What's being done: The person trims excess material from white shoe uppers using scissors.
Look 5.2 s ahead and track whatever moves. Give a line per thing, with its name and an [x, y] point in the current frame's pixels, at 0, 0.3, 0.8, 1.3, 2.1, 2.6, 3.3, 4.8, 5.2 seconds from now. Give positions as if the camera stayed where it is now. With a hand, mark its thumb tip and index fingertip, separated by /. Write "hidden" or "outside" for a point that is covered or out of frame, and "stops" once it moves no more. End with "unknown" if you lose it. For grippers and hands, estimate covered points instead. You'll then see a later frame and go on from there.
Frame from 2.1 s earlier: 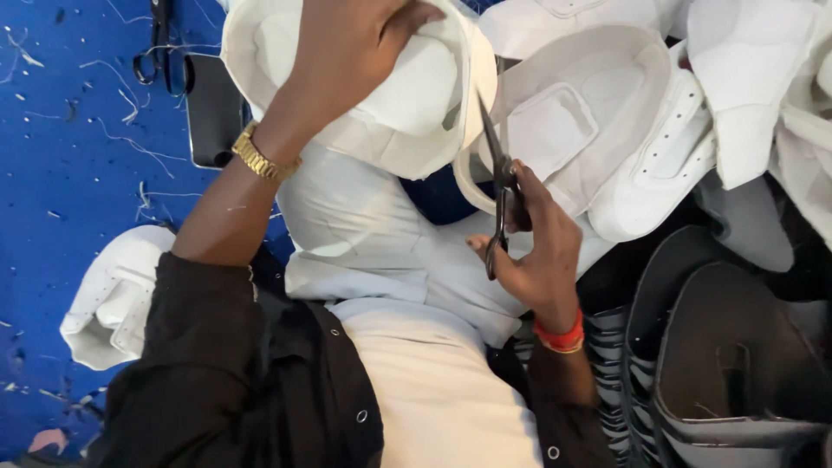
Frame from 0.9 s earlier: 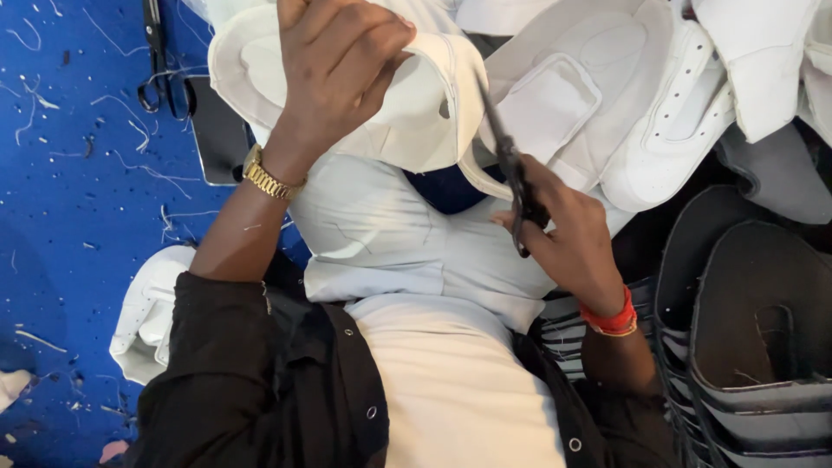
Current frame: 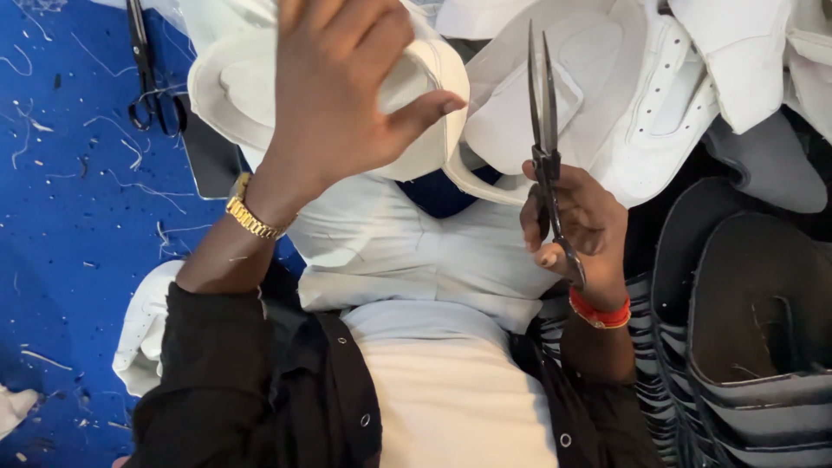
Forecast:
black-handled scissors: [546, 162] [537, 155] [534, 157] [524, 156] [503, 165] [494, 160] [573, 121] [510, 143] [527, 81]
white shoe upper with red heel: [331, 91] [331, 91] [333, 2] [345, 9] outside outside outside [400, 14] [381, 69]
left hand: [444, 107]/[404, 44] [475, 114]/[426, 65] [387, 90]/[382, 89] [390, 111]/[394, 78] [411, 105]/[417, 92] [402, 89]/[415, 74] [346, 46]/outside outside [241, 85]/[266, 68]
right hand: [534, 254]/[531, 166] [509, 236]/[527, 160] [493, 225]/[546, 146] [508, 193]/[561, 132] [484, 220]/[525, 152] [475, 214]/[519, 142] [508, 173]/[567, 117] [458, 213]/[529, 128] [496, 162]/[546, 84]

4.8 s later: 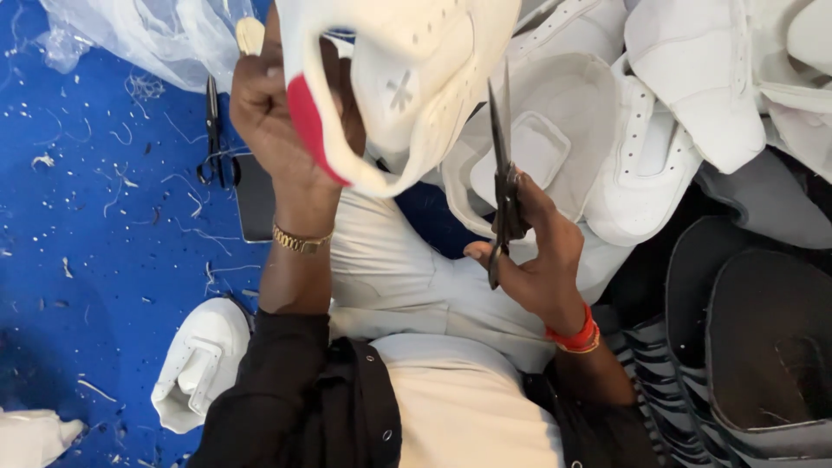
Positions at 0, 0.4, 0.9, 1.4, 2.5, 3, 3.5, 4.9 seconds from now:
black-handled scissors: [504, 182] [517, 130] [518, 131] [516, 115] [699, 167] [675, 176] [650, 162] [420, 156]
white shoe upper with red heel: [397, 85] [387, 124] [321, 129] [113, 97] hidden hidden hidden hidden
white shoe upper with red heel: hidden hidden hidden hidden hidden hidden outside [206, 209]
left hand: [278, 69]/[300, 6] [283, 141]/[301, 127] [364, 178]/[312, 91] [261, 119]/[197, 73] [670, 23]/outside unknown
right hand: [463, 244]/[519, 168] [496, 199]/[532, 132] [494, 186]/[512, 139] [494, 179]/[513, 128] [624, 179]/[696, 149] [606, 197]/[656, 170] [585, 187]/[641, 159] [420, 220]/[422, 162]

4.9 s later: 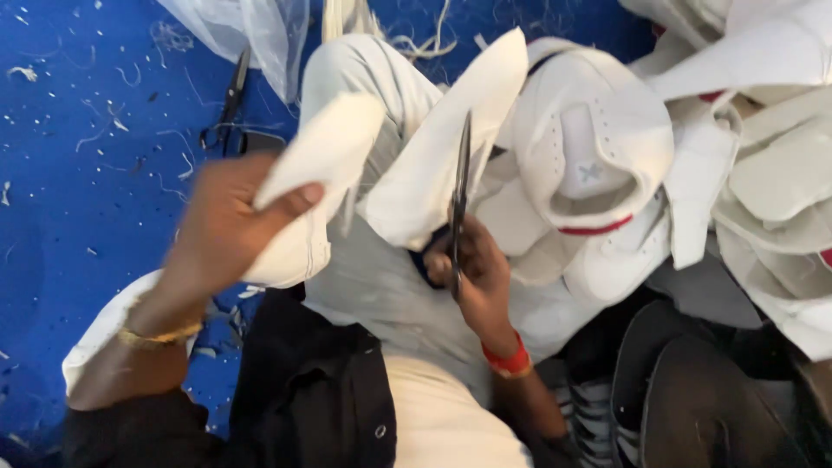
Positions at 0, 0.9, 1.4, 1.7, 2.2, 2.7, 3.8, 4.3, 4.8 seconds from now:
black-handled scissors: [458, 208] [436, 149] [442, 163] [507, 138] [406, 201] [384, 217] [383, 226] [386, 217] [369, 209]
white shoe upper with red heel: [312, 182] [194, 114] [260, 91] [351, 120] [356, 138] [378, 133] [363, 106] [369, 137] [388, 141]
white shoe upper with red heel and grey logo: [591, 137] [591, 137] [591, 137] [576, 94] [452, 82] stops
white shoe upper with red heel: [442, 143] [442, 143] [476, 93] [481, 52] hidden hidden hidden hidden hidden
left hand: [318, 195]/[320, 181] [139, 142]/[130, 105] [124, 100]/[109, 58] [292, 177]/[309, 157] [305, 179]/[248, 145] [353, 137]/[335, 137] [326, 135]/[312, 136] [302, 131]/[296, 136] [331, 142]/[324, 139]
right hand: [439, 260]/[455, 213] [417, 208]/[414, 165] [438, 208]/[442, 169] [470, 189]/[496, 155] [423, 257]/[422, 202] [421, 259]/[399, 215] [415, 264]/[392, 223] [419, 261]/[400, 216] [408, 248]/[382, 212]

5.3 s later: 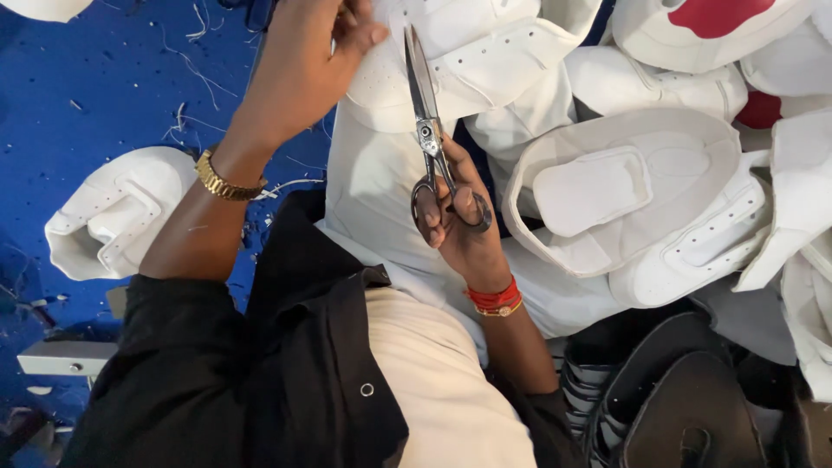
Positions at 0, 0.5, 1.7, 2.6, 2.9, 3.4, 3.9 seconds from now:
black-handled scissors: [429, 135] [435, 135] [515, 185] [468, 198] [449, 186] [440, 175] [458, 171]
white shoe upper with red heel: [468, 55] [462, 59] [571, 75] [518, 98] [515, 105] [510, 103] hidden
left hand: [381, 31]/[370, 31] [389, 33]/[384, 30] [449, 110]/[466, 101] [437, 106]/[439, 104] [446, 68]/[434, 74] [436, 62]/[428, 75] unknown
right hand: [474, 198]/[436, 134] [473, 194]/[438, 131] [467, 211]/[472, 198] [449, 244]/[439, 224] [445, 234]/[430, 224] [424, 225]/[420, 215] [438, 220]/[431, 207]

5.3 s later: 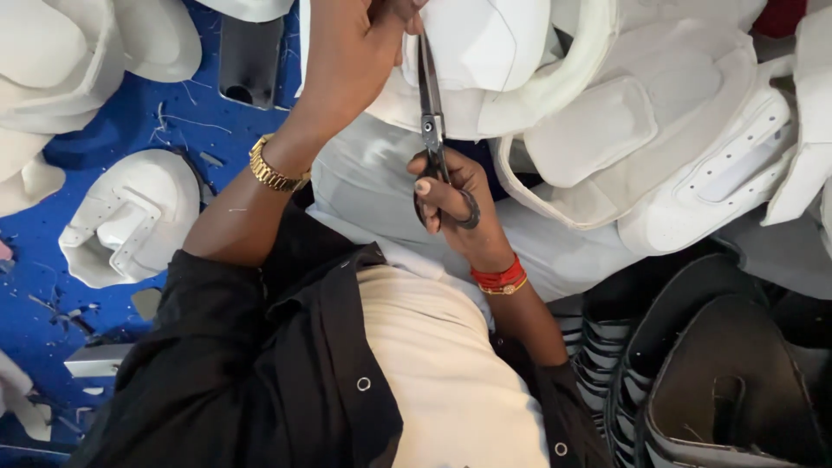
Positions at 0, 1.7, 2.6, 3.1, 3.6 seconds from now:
black-handled scissors: [433, 130] [486, 147] [455, 168] [490, 162] [520, 166]
white shoe upper with red heel: [484, 62] [480, 71] [460, 68] [449, 63] [452, 47]
left hand: outside/[411, 8] [445, 27]/outside [373, 104]/[357, 8] [355, 61]/outside outside
right hand: [425, 181]/[414, 171] [444, 187]/[454, 169] [425, 196]/[450, 170] [443, 187]/[469, 160] [468, 190]/[489, 164]

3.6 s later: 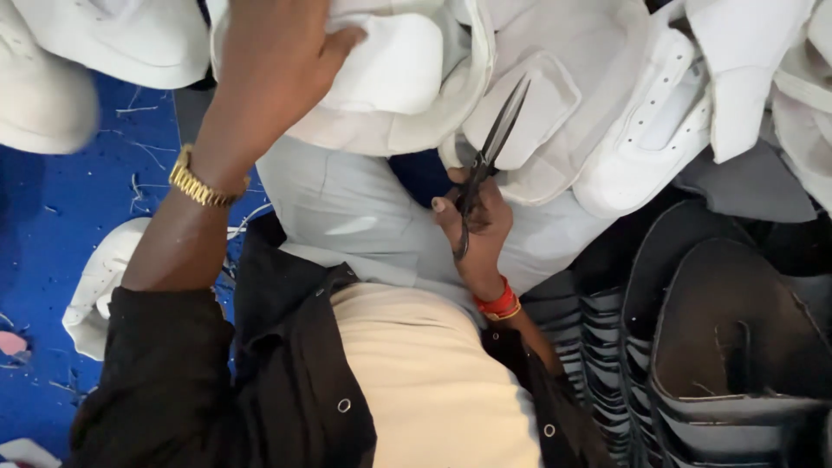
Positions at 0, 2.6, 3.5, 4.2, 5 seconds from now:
black-handled scissors: [480, 166] [478, 177] [468, 163] [536, 68] [503, 96]
right hand: [436, 201]/[452, 172] [438, 195]/[457, 171] [422, 240]/[442, 149] [596, 168]/[469, 84] [563, 201]/[453, 121]

